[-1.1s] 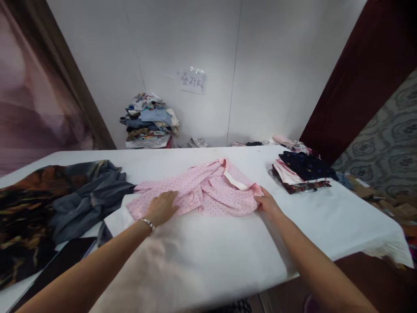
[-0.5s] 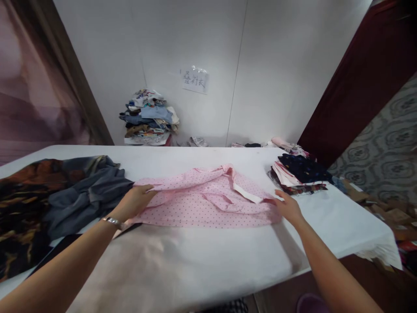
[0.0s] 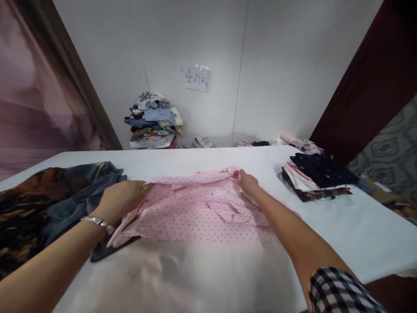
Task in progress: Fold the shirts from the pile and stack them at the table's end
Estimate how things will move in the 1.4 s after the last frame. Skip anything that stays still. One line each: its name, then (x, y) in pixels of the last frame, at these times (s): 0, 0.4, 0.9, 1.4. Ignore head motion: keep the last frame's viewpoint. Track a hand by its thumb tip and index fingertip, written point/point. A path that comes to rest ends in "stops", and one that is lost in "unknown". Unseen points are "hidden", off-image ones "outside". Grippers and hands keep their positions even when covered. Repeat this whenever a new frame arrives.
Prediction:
pink polka-dot shirt: (199, 209) (205, 207) (212, 205) (215, 201)

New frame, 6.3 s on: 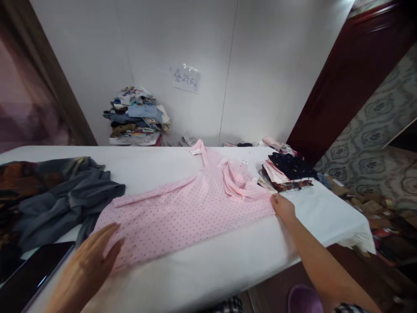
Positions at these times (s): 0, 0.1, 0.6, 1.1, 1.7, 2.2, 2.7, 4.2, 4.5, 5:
pink polka-dot shirt: (194, 211) (195, 209) (190, 207) (190, 207) (190, 207) (188, 212) (192, 206) (200, 205) stops
left hand: (119, 242)/(120, 224) (126, 243)/(129, 225) (130, 251)/(139, 239) (129, 251)/(138, 233) (135, 240)/(137, 226) (191, 235)/(193, 225) (142, 218)/(158, 224) unknown
right hand: (273, 197)/(273, 197) (272, 197)/(273, 197) (250, 173)/(248, 173) unknown

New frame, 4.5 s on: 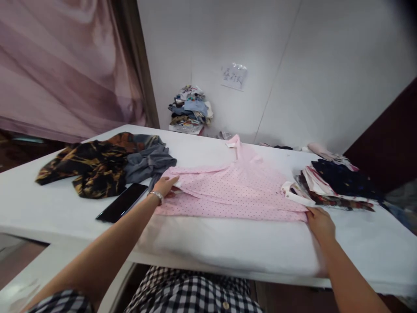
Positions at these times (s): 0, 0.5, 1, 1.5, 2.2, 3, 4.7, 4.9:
pink polka-dot shirt: (231, 190) (229, 189) (229, 191) (226, 190) (226, 191) (217, 196) (216, 193) (215, 191)
left hand: (180, 178)/(174, 179) (168, 179)/(168, 178) (164, 193)/(162, 196) (200, 189)/(200, 182) (189, 164)/(188, 165) (186, 164)/(184, 166) (192, 165)/(188, 164) (187, 164)/(188, 164)
right hand: (310, 211)/(306, 208) (310, 212)/(306, 208) (313, 213)/(307, 208) (267, 198)/(268, 190) (267, 202)/(269, 194) (234, 157)/(235, 156) (276, 116)/(275, 116) (293, 117)/(298, 117)

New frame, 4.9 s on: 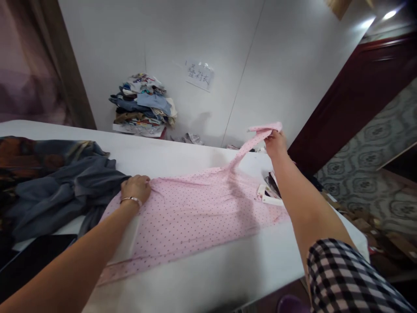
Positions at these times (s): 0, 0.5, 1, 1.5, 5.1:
pink polka-dot shirt: (195, 216) (200, 223) (203, 221) (202, 232) (196, 216)
left hand: (151, 184)/(151, 182) (136, 199)/(143, 200) (150, 199)/(156, 195) (136, 202)/(142, 204) unknown
right hand: (269, 128)/(273, 128) (322, 204)/(317, 198) (333, 224)/(330, 219) outside/(413, 259) (238, 194)/(237, 187)

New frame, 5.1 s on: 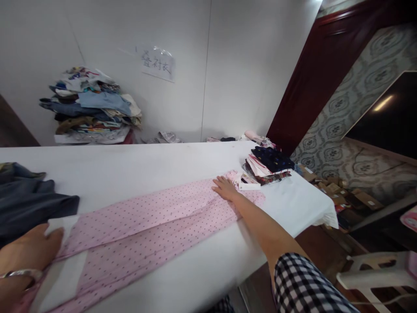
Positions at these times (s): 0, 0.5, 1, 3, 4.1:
pink polka-dot shirt: (169, 222) (171, 221) (170, 222) (207, 213) (154, 230)
right hand: (212, 188)/(212, 181) (217, 185)/(220, 179) (206, 182)/(207, 174) (203, 198)/(202, 189) (218, 196)/(215, 187)

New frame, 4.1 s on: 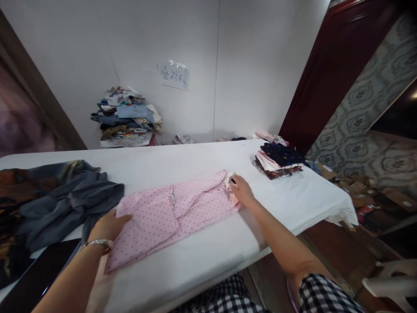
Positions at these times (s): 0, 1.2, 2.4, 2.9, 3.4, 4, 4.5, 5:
pink polka-dot shirt: (179, 210) (185, 207) (205, 201) stops
left hand: (129, 213)/(125, 217) (132, 209)/(129, 208) (181, 201)/(174, 196) (183, 198)/(174, 188) stops
right hand: (230, 186)/(227, 179) (161, 231)/(161, 214) (209, 192)/(209, 179) (204, 203)/(202, 193) (208, 183)/(210, 176) (227, 175)/(225, 172) (226, 184)/(225, 181) (233, 185)/(231, 183)

